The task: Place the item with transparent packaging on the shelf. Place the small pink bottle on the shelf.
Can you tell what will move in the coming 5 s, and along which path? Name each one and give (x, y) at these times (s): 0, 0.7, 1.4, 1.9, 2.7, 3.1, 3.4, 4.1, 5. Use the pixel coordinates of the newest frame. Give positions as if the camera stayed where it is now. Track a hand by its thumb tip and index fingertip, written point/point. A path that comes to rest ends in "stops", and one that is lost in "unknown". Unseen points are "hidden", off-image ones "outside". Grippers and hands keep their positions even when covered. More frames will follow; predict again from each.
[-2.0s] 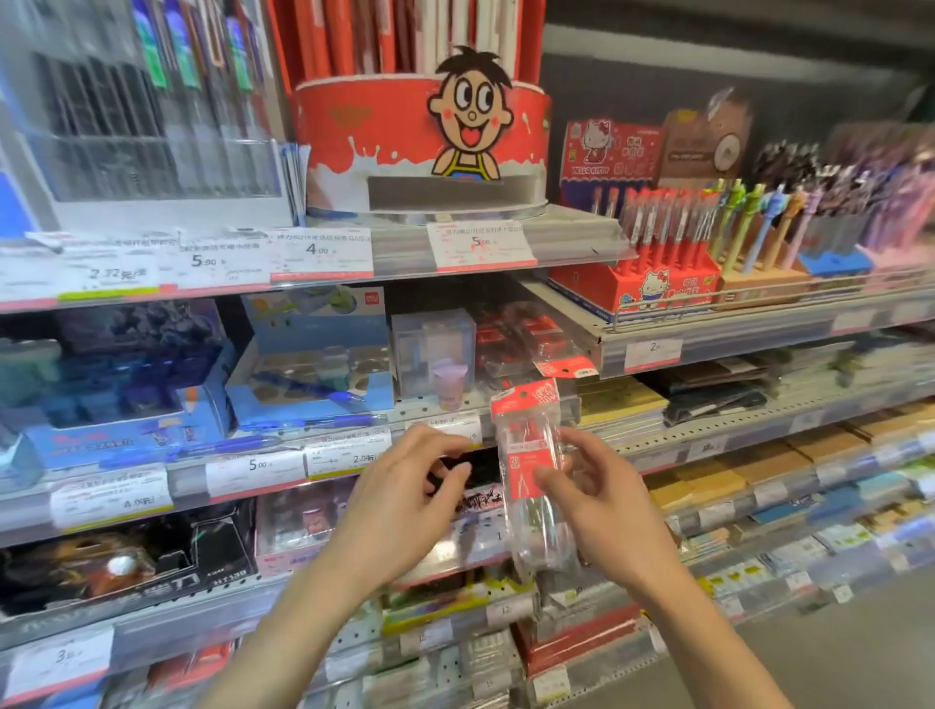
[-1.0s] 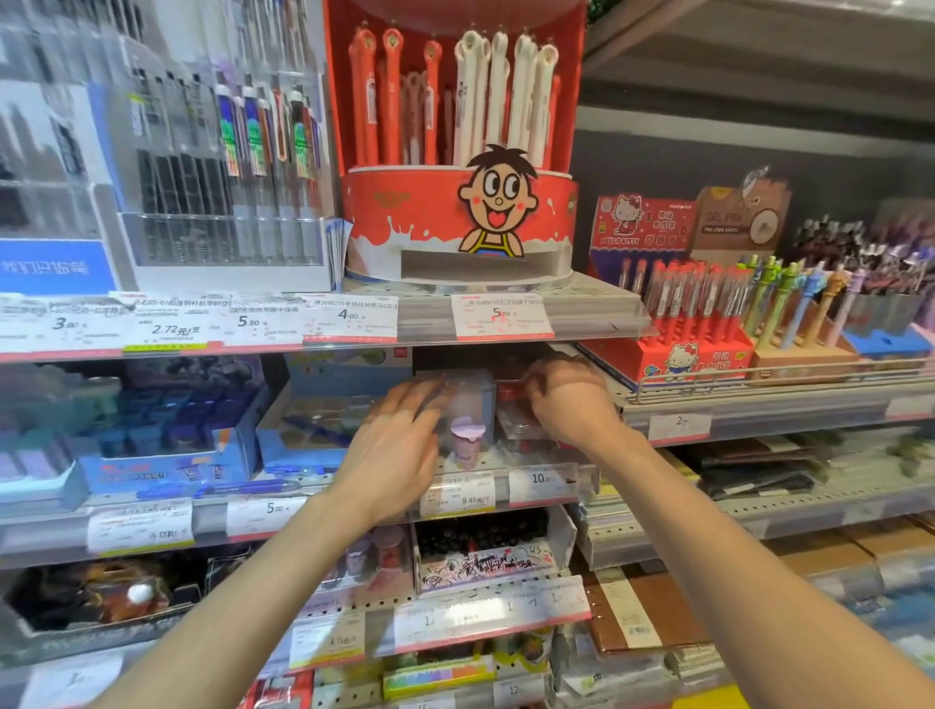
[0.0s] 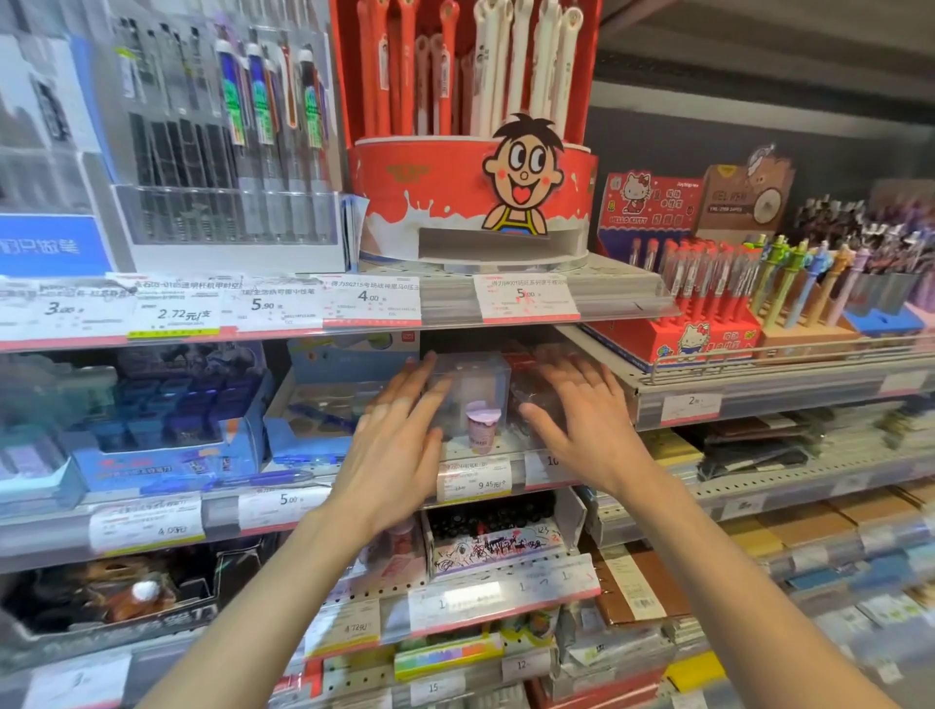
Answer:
small pink bottle: (482, 425) (482, 425) (484, 420) (466, 491) (325, 616) (320, 593) (310, 563) (300, 568) (299, 560)
left hand: (434, 431)/(446, 381) (349, 524)/(349, 491) (384, 493)/(380, 479) (356, 519)/(356, 495) (179, 669)/(187, 619) (178, 660)/(183, 609) (185, 640)/(191, 591) (183, 636)/(193, 586) (182, 642)/(198, 596)
right hand: (527, 403)/(539, 366) (460, 485)/(476, 459) (477, 421)/(484, 408) (463, 499)/(466, 475) (306, 630)/(317, 604) (295, 605)/(303, 587) (293, 574)/(298, 558) (284, 580)/(297, 550) (273, 616)/(296, 556)

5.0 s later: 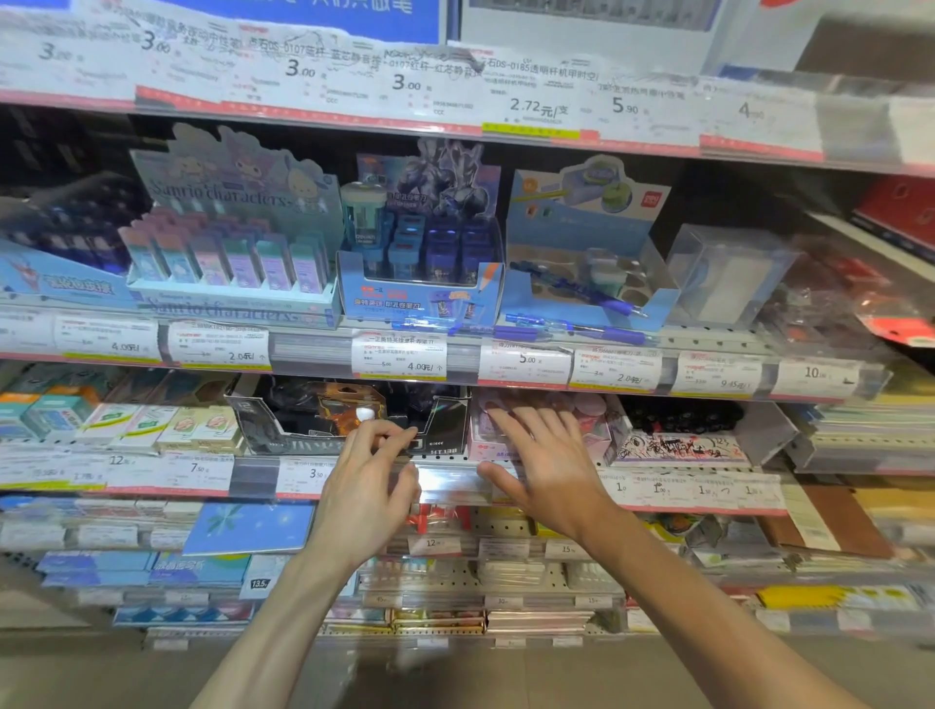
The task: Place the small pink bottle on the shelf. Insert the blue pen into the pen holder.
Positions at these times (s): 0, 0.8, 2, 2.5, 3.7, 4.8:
blue gel pen: (574, 289) (574, 289) (574, 289) (563, 280) (635, 214) outside
left hand: (410, 465)/(411, 429) (408, 457)/(410, 432) (494, 321)/(495, 273) (495, 314)/(495, 266) (616, 147)/(633, 151) outside
right hand: (484, 461)/(495, 414) (474, 474)/(506, 409) (608, 282)/(613, 263) (621, 293)/(603, 290) (751, 246)/(721, 228) outside

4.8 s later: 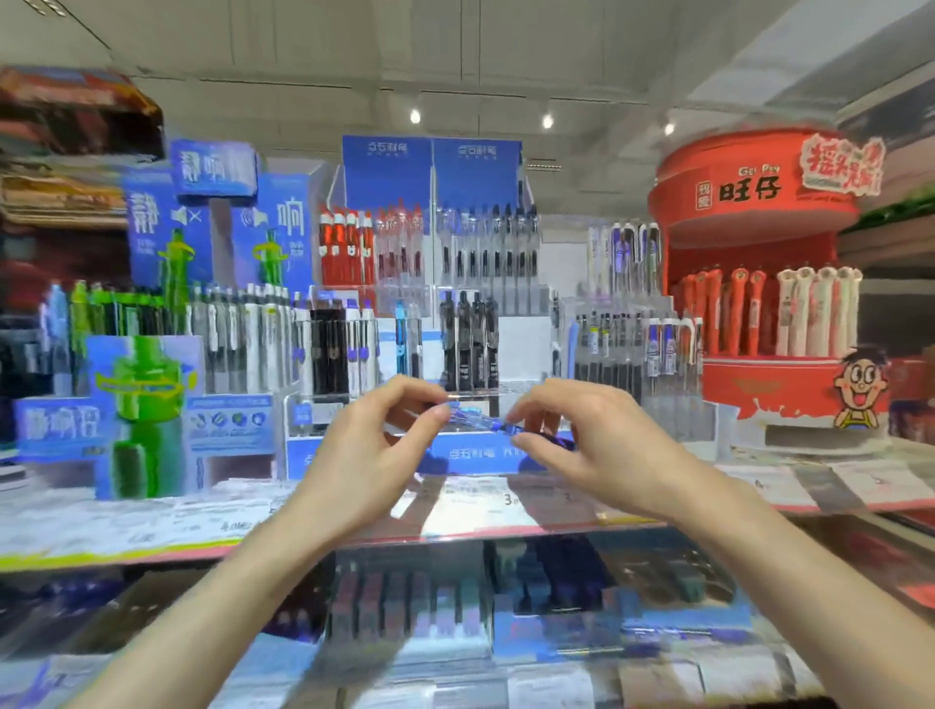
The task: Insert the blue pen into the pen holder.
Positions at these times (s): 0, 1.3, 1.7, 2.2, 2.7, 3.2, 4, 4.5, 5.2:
blue gel pen: (485, 424) (522, 313) (508, 344) (510, 352) (505, 362) stops
left hand: (444, 407)/(449, 406) (444, 431)/(459, 390) (440, 434)/(457, 390) (440, 433)/(457, 390) (449, 441)/(453, 406) (473, 644)/(473, 591) outside/(556, 669) (553, 683)/(545, 644) (557, 653)/(547, 646)
right hand: (512, 435)/(509, 424) (515, 328)/(536, 235) (506, 363)/(509, 275) (505, 344)/(515, 285) (510, 360)/(538, 314) (625, 642)/(632, 570) (703, 652)/(693, 613) (635, 644)/(625, 647) (632, 643)/(622, 629)

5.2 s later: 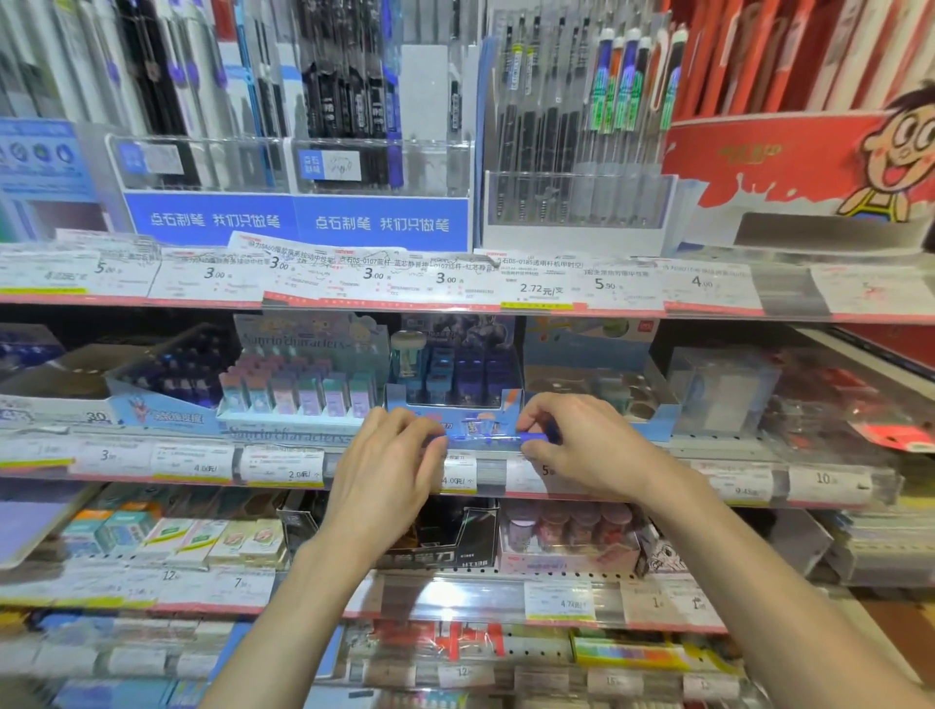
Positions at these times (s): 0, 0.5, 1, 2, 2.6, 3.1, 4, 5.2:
blue gel pen: (489, 437) (486, 434) (447, 415) (293, 218) (437, 53) (416, 10) (414, 88) (413, 111)
left hand: (441, 438)/(439, 433) (448, 437)/(438, 427) (409, 423)/(408, 417) (280, 198)/(294, 159) (324, 150)/(338, 112) (327, 181)/(342, 133) (324, 184)/(340, 136) (385, 496)/(383, 446)
right hand: (524, 439)/(519, 427) (522, 438)/(521, 432) (487, 424)/(479, 412) (326, 271)/(351, 267) (421, 42)/(438, 21) outside (400, 69)/(424, 56) (577, 492)/(615, 448)

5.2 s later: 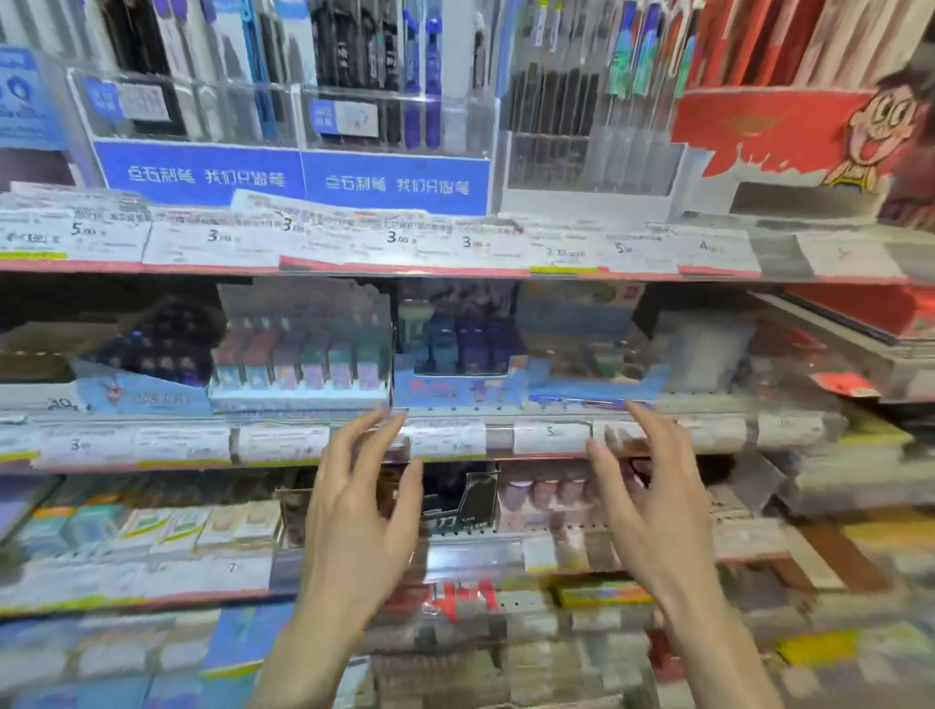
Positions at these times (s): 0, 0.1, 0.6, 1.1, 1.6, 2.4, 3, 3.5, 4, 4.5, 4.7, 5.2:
blue gel pen: (587, 403) (587, 403) (587, 403) (572, 397) (582, 378) (579, 377) (464, 372) (467, 149) (459, 35) outside outside (458, 16)
left hand: (413, 465)/(404, 416) (441, 467)/(429, 422) (505, 435)/(501, 402) (503, 435)/(502, 408) (505, 432)/(503, 408) (548, 411)/(544, 386) (412, 406)/(424, 393) (406, 226)/(403, 219) (422, 116)/(409, 100) (365, 141)/(374, 86) (363, 149)/(374, 87) (356, 162)/(371, 85)
right hand: (600, 447)/(625, 405) (638, 434)/(661, 400) (614, 394)/(614, 381) (592, 397)/(591, 402) (592, 387)/(570, 371) (597, 378)/(596, 365) (475, 369)/(473, 358) (470, 117)/(484, 96) outside outside outside outside

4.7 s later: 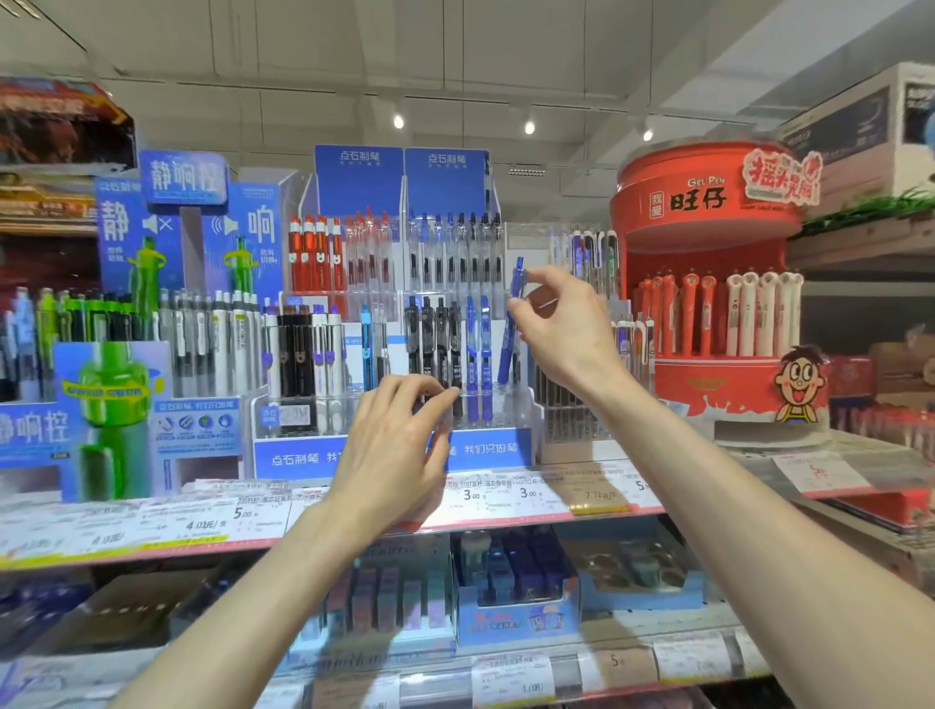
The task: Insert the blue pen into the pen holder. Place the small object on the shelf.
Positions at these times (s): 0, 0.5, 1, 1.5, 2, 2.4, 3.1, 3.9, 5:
blue gel pen: (511, 322) (499, 345) (502, 350) stops
left hand: (442, 432)/(448, 392) (436, 441)/(446, 391) (437, 440)/(445, 390) (437, 441)/(447, 389) (441, 438)/(447, 391) (424, 483)/(421, 439) (420, 629)/(410, 560) outside (440, 697)/(428, 641)
right hand: (514, 292)/(526, 261) (496, 322)/(497, 339) (505, 328)/(517, 361) (495, 337)/(495, 289) (496, 348)/(497, 290) (524, 414)/(540, 359) (582, 584)/(595, 514) outside (473, 555)/(477, 530)

